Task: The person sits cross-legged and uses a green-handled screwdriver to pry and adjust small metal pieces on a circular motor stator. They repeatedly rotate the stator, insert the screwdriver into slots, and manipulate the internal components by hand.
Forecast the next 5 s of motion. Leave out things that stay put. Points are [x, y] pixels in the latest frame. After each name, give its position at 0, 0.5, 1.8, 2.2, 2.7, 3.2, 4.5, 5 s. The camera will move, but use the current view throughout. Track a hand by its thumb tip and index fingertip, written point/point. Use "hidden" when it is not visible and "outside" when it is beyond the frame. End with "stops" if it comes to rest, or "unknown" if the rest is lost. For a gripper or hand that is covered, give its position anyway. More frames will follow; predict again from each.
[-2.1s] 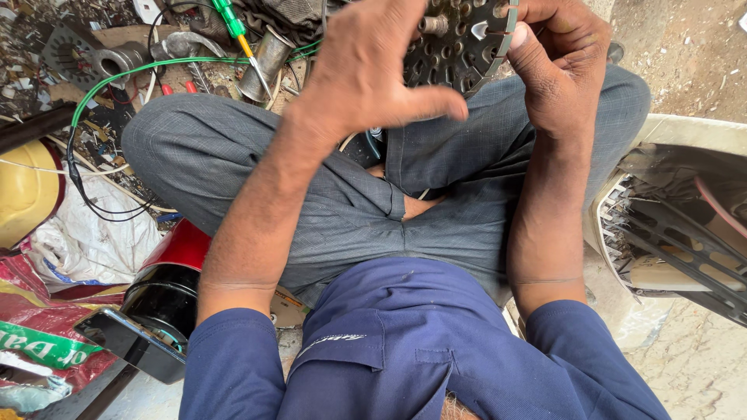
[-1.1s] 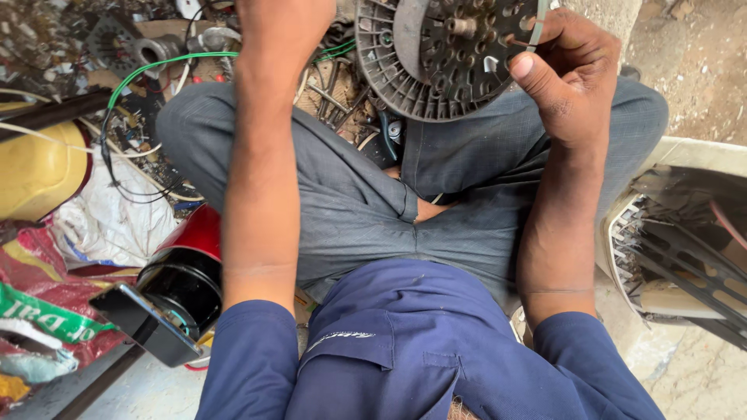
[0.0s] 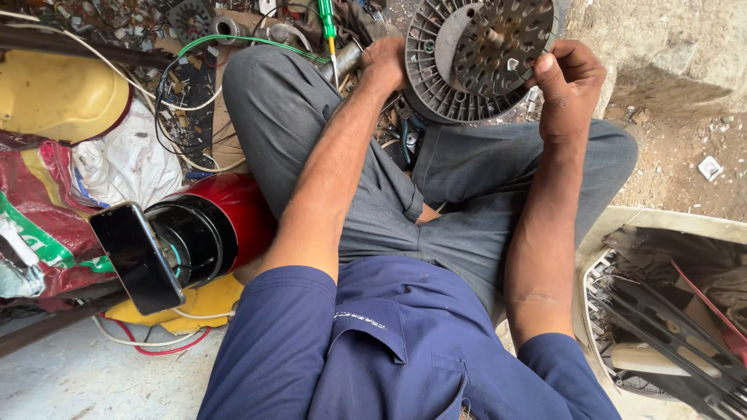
circular slotted metal motor stator: [504, 42] [501, 40] [503, 44] [500, 58] [503, 58] [512, 57] [507, 40] [513, 40]
green-handled screwdriver: [330, 41] hidden [369, 54] [449, 21] [460, 29] [483, 47] outside [471, 6]
left hand: [412, 58]/[405, 61] outside outside [452, 26]/[455, 21] [468, 37]/[472, 39] [500, 54]/[496, 53] outside [502, 10]/[497, 6]
right hand: [543, 58]/[539, 53] [541, 58]/[545, 50] [508, 78]/[526, 42] [492, 95]/[516, 41] [488, 96]/[513, 41] [490, 94]/[517, 38] [492, 90]/[518, 37] [493, 88]/[520, 41]

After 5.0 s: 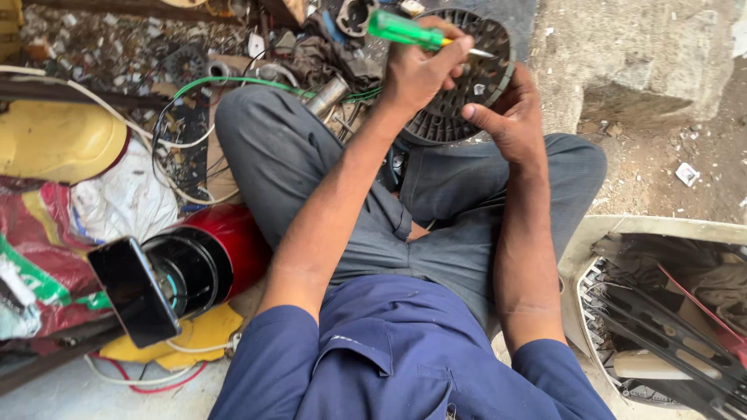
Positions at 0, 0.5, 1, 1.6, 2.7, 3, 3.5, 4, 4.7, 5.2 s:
circular slotted metal motor stator: [479, 68] [479, 69] [476, 71] [480, 52] [475, 65] [478, 59] [481, 70] [489, 60] [466, 74] [466, 73]
green-handled screwdriver: [438, 41] [443, 41] [457, 59] [496, 106] [467, 119] [477, 130] [455, 94] [480, 101] [392, 81] [402, 72]
left hand: [467, 43]/[462, 40] [473, 42]/[474, 43] [486, 61]/[481, 56] [500, 94]/[499, 90] [484, 102]/[488, 92] [494, 102]/[490, 99] [479, 89]/[481, 84] [494, 82]/[496, 85] [421, 70]/[424, 56] [431, 76]/[435, 56]
right hand: [465, 111]/[485, 69] [465, 112]/[485, 65] [464, 113]/[498, 51] [468, 110]/[510, 43] [458, 121]/[501, 47] [463, 112]/[508, 41] [460, 123]/[499, 44] [460, 117]/[500, 47] [458, 117]/[494, 37] [431, 123]/[500, 48]

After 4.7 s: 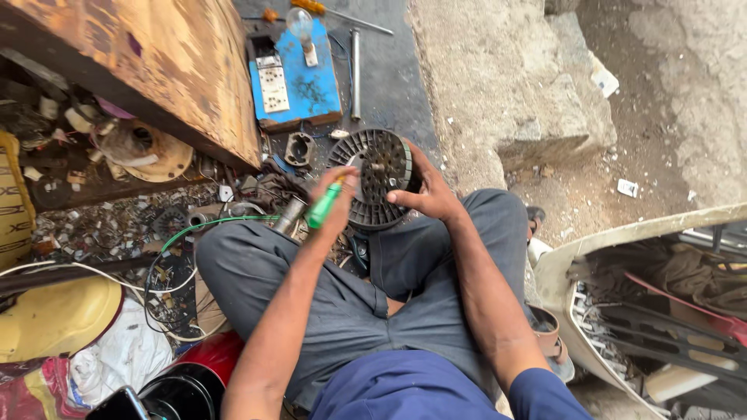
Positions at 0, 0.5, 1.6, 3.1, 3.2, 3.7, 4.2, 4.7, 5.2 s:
circular slotted metal motor stator: [386, 169] [387, 169] [386, 167] [395, 163] [395, 164] [393, 169] [397, 155] [387, 166] [388, 163]
green-handled screwdriver: [335, 189] [340, 181] [293, 183] [369, 158] [375, 153] [361, 161] [395, 181] [317, 164] [345, 170]
left hand: [354, 176]/[354, 166] [362, 177]/[361, 164] [315, 170]/[313, 160] [388, 150]/[386, 145] [392, 152]/[390, 149] [376, 157]/[369, 156] [402, 160]/[399, 153] [342, 152]/[340, 152] [366, 164]/[364, 159]
right hand: [390, 201]/[398, 140] [373, 211]/[404, 145] [401, 176]/[412, 142] [400, 178]/[408, 145] [401, 178]/[409, 144] [400, 173]/[406, 155] [404, 173]/[406, 147] [403, 175]/[409, 156] [391, 189]/[407, 154]

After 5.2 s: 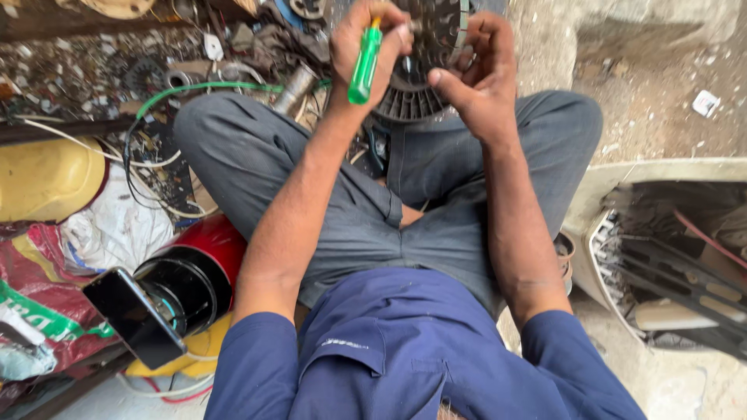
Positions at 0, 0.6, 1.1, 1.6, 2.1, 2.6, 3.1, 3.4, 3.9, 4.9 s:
circular slotted metal motor stator: [437, 33] [440, 40] [449, 54] [448, 52] [450, 56] [446, 55] [446, 57] [447, 57] [448, 52] [452, 51]
green-handled screwdriver: [372, 35] [359, 25] [432, 62] [405, 51] [402, 53] [399, 53] [390, 47] [411, 49] [418, 61] [413, 56]
left hand: [404, 29]/[402, 20] [398, 12]/outside [468, 52]/[464, 39] [443, 44]/[441, 38] [442, 45]/[442, 41] [439, 45]/[436, 44] [431, 46]/[428, 39] [444, 48]/[439, 39] [455, 46]/[452, 39] [457, 47]/[451, 40]
right hand: [434, 74]/[467, 22] [440, 63]/[472, 24] [436, 61]/[449, 42] [434, 65]/[444, 54] [436, 69]/[451, 42] [435, 67]/[448, 36] [435, 68]/[445, 43] [435, 67]/[446, 37] [433, 67]/[455, 23] [437, 72]/[458, 27]

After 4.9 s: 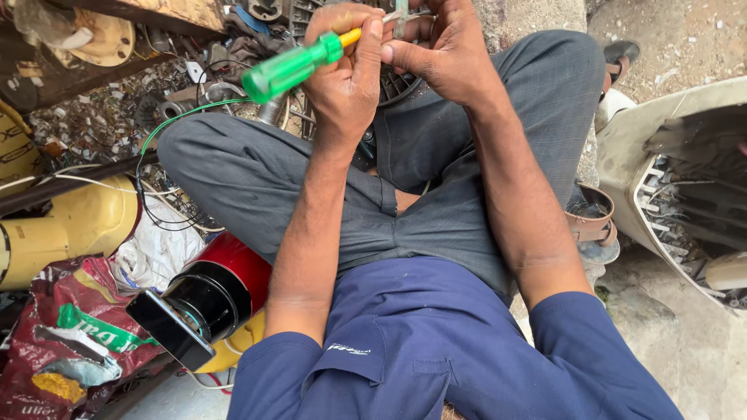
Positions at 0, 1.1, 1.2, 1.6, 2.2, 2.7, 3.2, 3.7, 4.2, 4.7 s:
circular slotted metal motor stator: [398, 23] [388, 16] [392, 17] [391, 34] [394, 28] [395, 26] [394, 21] [386, 13] stops
green-handled screwdriver: [337, 44] [295, 23] [305, 22] [326, 33] [351, 27] [341, 7] [331, 21] [323, 46] [302, 42] [313, 28]
left hand: [382, 22]/[374, 17] [345, 2]/outside [349, 5]/outside [372, 18]/[368, 11] [388, 14]/[377, 11] [376, 0]/[382, 8] [365, 9]/[363, 2] [359, 23]/[356, 2] [352, 20]/[351, 8] [337, 6]/outside
right hand: [387, 49]/outside [386, 48]/outside [383, 54]/outside [375, 60]/[388, 11] [375, 55]/[390, 8] [374, 57]/[389, 8] [375, 61]/outside [391, 28]/outside [381, 47]/outside [383, 48]/outside

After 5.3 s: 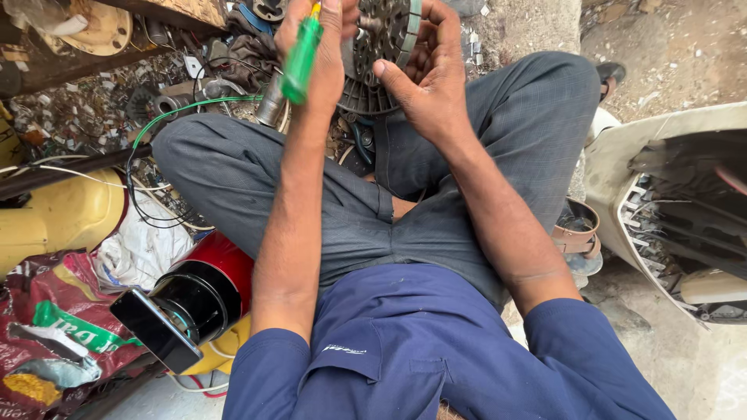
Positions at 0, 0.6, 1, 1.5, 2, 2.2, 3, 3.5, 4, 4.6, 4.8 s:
circular slotted metal motor stator: [389, 30] [400, 29] [398, 16] [394, 16] [397, 12] [393, 15] [395, 18] [398, 21] [400, 16] [390, 18] [388, 16]
green-handled screwdriver: [312, 23] [349, 2] outside [327, 23] [347, 23] [335, 24] [327, 30] [328, 26] [347, 13] [325, 35] [319, 27]
left hand: outside outside outside [361, 6]/[354, 3] [397, 12]/[398, 9] [387, 12]/[389, 20] [379, 24]/[377, 13] [380, 21]/[382, 15] [396, 4]/outside [352, 7]/outside outside
right hand: [378, 68]/[413, 9] [381, 72]/[407, 0] [380, 69]/outside [385, 59]/[407, 18] [381, 52]/[402, 32] [379, 55]/[402, 36] [379, 53]/[403, 32] [380, 55]/[403, 33] [381, 57]/[409, 32] [388, 40]/outside [370, 66]/[410, 5]

